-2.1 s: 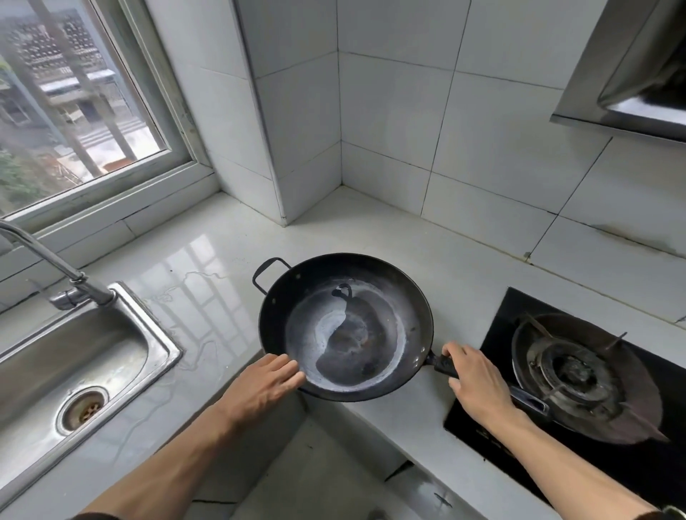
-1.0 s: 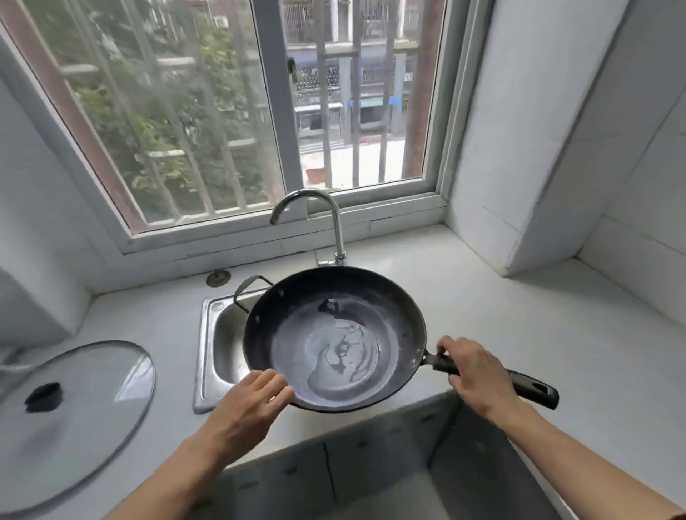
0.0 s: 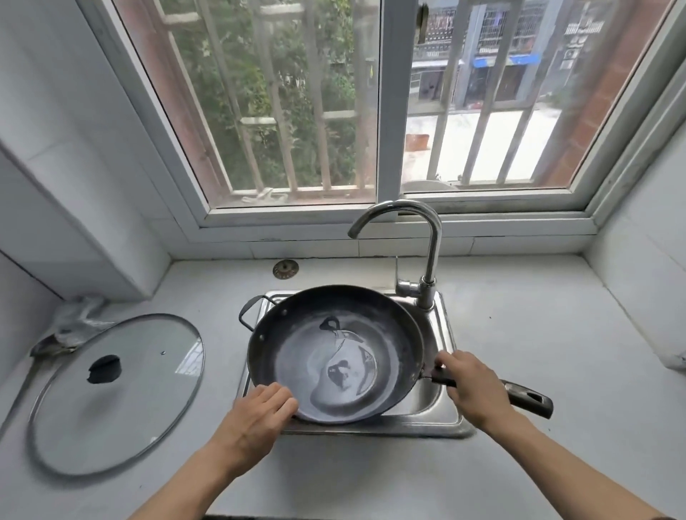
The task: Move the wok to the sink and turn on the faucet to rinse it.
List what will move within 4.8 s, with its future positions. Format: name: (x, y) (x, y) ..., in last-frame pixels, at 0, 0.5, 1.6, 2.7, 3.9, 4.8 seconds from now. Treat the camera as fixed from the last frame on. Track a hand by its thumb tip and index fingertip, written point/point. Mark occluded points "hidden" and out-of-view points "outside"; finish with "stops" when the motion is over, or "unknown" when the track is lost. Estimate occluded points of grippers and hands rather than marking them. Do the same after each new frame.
left hand: (279, 418)/(286, 420) (277, 403)/(285, 412) (290, 411)/(300, 417) (272, 307)/(263, 283) (278, 319)/(275, 297) (276, 320)/(277, 298)
right hand: (454, 389)/(440, 370) (444, 384)/(431, 364) (448, 391)/(435, 371) (405, 339)/(411, 330) (401, 282)/(403, 264) (399, 277)/(399, 263)

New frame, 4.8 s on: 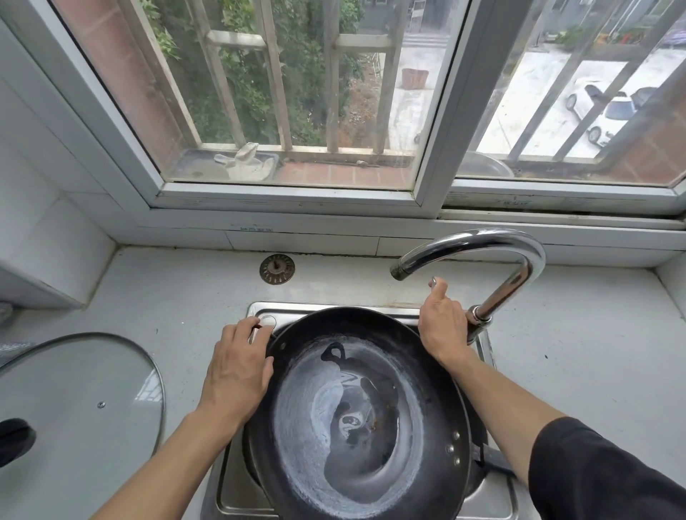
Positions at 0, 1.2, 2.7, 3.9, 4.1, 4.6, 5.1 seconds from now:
black wok with long handle: (358, 420) (359, 421) (354, 429) (354, 429) (354, 428) (353, 432) (328, 418)
chrome faucet lever: (433, 285) (427, 287) (431, 309) stops
left hand: (266, 368)/(268, 334) (265, 367)/(267, 335) (264, 375)/(264, 351) (231, 393)/(277, 355) (228, 394)/(282, 358) (231, 404)/(274, 362) (198, 406)/(244, 355)
right hand: (437, 302)/(437, 281) (434, 306)/(432, 284) (474, 478)/(468, 427) (481, 465)/(465, 414) (481, 466)/(465, 413) (490, 459)/(466, 411) (470, 419)/(445, 376)

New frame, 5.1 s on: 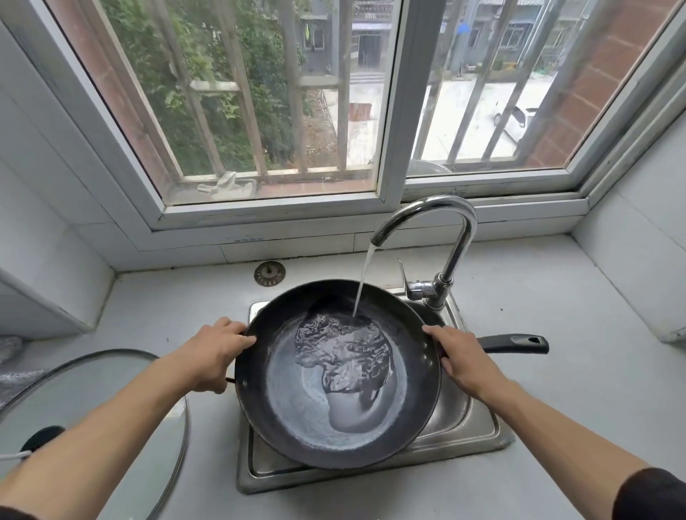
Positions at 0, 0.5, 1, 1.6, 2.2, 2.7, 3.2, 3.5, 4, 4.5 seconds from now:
black wok with long handle: (338, 374) (361, 368) (403, 374) (418, 363) (421, 351) (418, 335) (396, 323) (371, 314) (341, 297) (309, 294)
left hand: (225, 384)/(257, 340) (254, 384)/(281, 334) (292, 387)/(319, 341) (310, 375)/(336, 326) (317, 365)/(338, 314) (306, 351)/(327, 307) (300, 347)/(307, 304) (268, 350)/(280, 300) (227, 332)/(250, 285) (185, 322)/(216, 277)
right hand: (448, 353)/(424, 325) (478, 341)/(450, 310) (534, 346)/(493, 318) (562, 343)/(521, 310) (562, 342)/(528, 304) (549, 351)/(524, 311) (514, 343)/(497, 310) (484, 335)/(468, 304) (448, 321)/(435, 290) (413, 312)/(403, 284)

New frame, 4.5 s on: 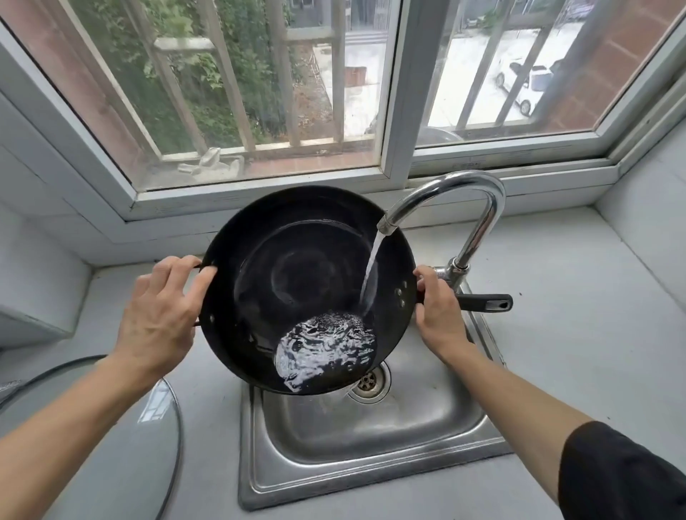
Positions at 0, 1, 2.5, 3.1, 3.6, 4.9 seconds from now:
black wok with long handle: (308, 289) (276, 328) (380, 391) (383, 411) (376, 386) (370, 347)
left hand: (166, 329)/(199, 275) (109, 370)/(161, 299) (247, 427)/(286, 372) (251, 435)/(234, 422) (247, 384)/(228, 380) (258, 354)/(247, 355)
right hand: (426, 304)/(415, 273) (382, 314)/(376, 291) (510, 335)/(478, 320) (515, 352)/(487, 349) (506, 338)/(502, 334) (478, 322)/(483, 322)

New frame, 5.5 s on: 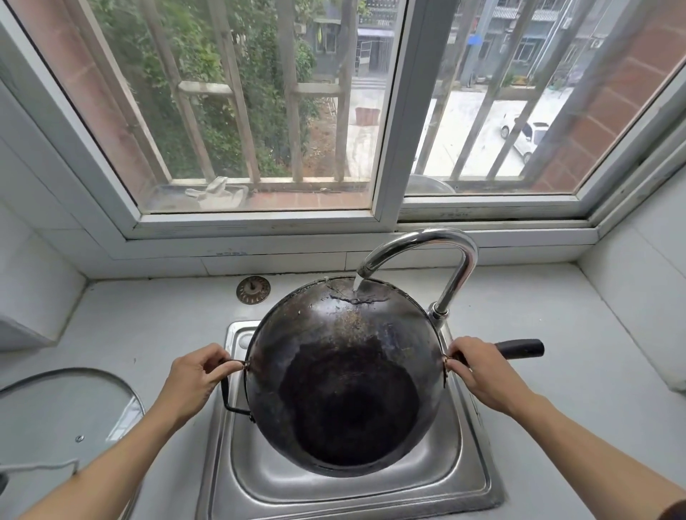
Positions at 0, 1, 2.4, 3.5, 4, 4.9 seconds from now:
black wok with long handle: (345, 375) (359, 357) (310, 347) (330, 355) (336, 363) (320, 422)
left hand: (241, 366)/(229, 370) (266, 325)/(256, 326) (209, 340)/(203, 343) (231, 340)/(222, 342) (237, 347)/(229, 349) (188, 413)/(178, 400)
right hand: (447, 362)/(451, 363) (458, 368)/(462, 372) (411, 340)/(419, 341) (433, 351)/(438, 354) (440, 359)/(446, 362) (445, 399)/(449, 400)

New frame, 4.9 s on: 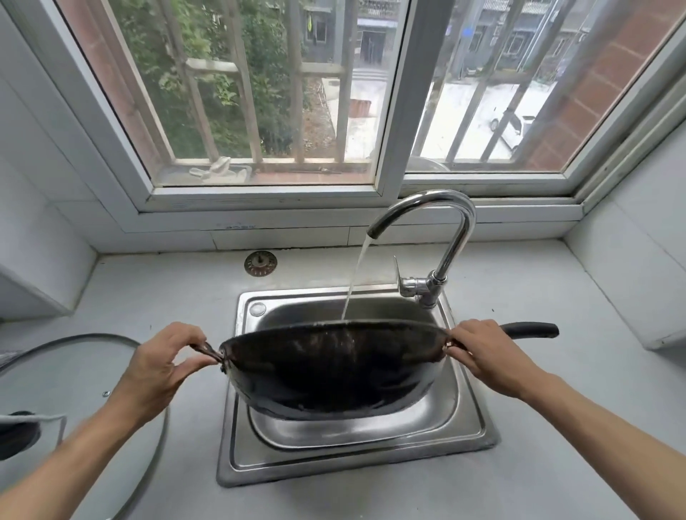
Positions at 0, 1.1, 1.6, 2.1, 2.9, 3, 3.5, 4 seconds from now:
black wok with long handle: (334, 368) (342, 385) (342, 349) (336, 316) (342, 335) (344, 330) (361, 318) (383, 312)
left hand: (218, 355)/(205, 349) (215, 403)/(234, 322) (222, 372)/(232, 316) (228, 357)/(227, 299) (232, 376)/(235, 317) (232, 365)/(237, 310) (253, 327)/(261, 284) (284, 293)/(291, 268)
right hand: (446, 349)/(449, 351) (467, 379)/(469, 369) (456, 345)/(460, 336) (441, 335)/(444, 326) (441, 374)/(444, 360) (442, 371)/(444, 358) (448, 369)/(450, 353) (463, 373)/(468, 359)

